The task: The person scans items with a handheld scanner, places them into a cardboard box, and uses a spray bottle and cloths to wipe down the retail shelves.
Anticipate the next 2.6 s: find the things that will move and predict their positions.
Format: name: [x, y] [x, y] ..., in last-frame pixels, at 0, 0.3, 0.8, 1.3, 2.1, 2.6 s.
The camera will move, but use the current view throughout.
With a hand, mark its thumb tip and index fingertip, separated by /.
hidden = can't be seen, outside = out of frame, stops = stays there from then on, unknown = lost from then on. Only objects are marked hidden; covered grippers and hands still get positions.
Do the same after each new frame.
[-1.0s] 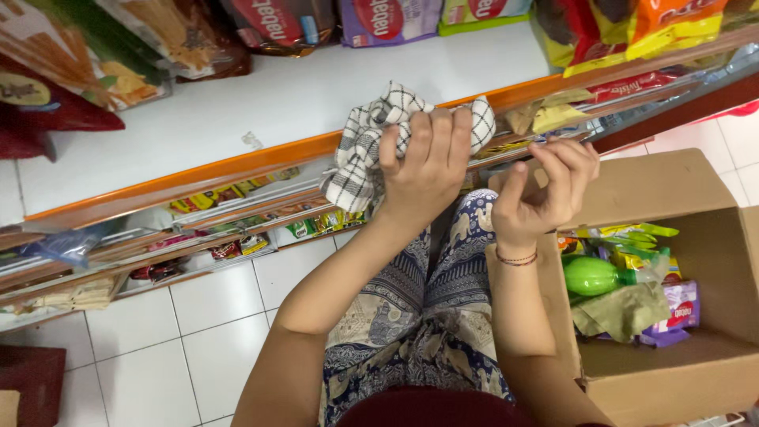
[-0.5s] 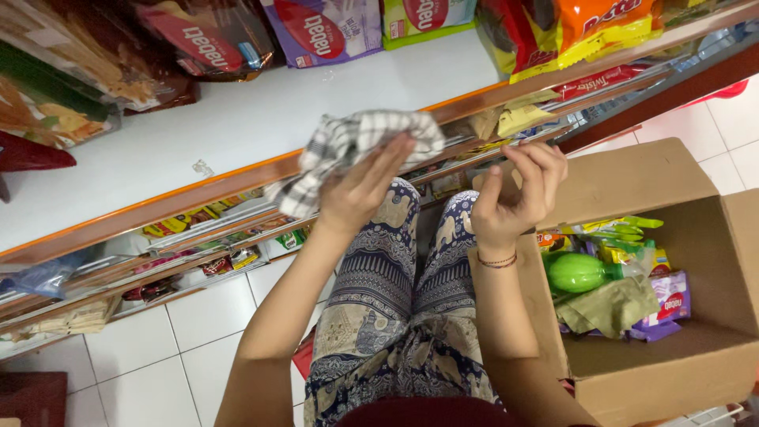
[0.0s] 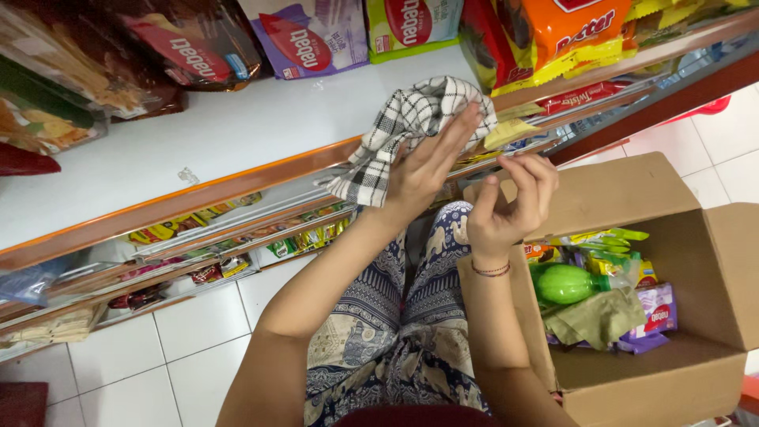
white checkered cloth: [409, 133] [316, 161] [107, 236] [97, 271] [276, 280] [578, 306]
left hand: [434, 147]/[467, 114] [358, 170]/[380, 146] [166, 230]/[162, 211] [160, 266]/[120, 241] [286, 304]/[278, 267] [560, 312]/[571, 274]
right hand: [492, 174]/[501, 158] [468, 179]/[474, 163] [250, 231]/[221, 195] [236, 230]/[212, 203] [275, 330]/[277, 222] [578, 311]/[616, 284]

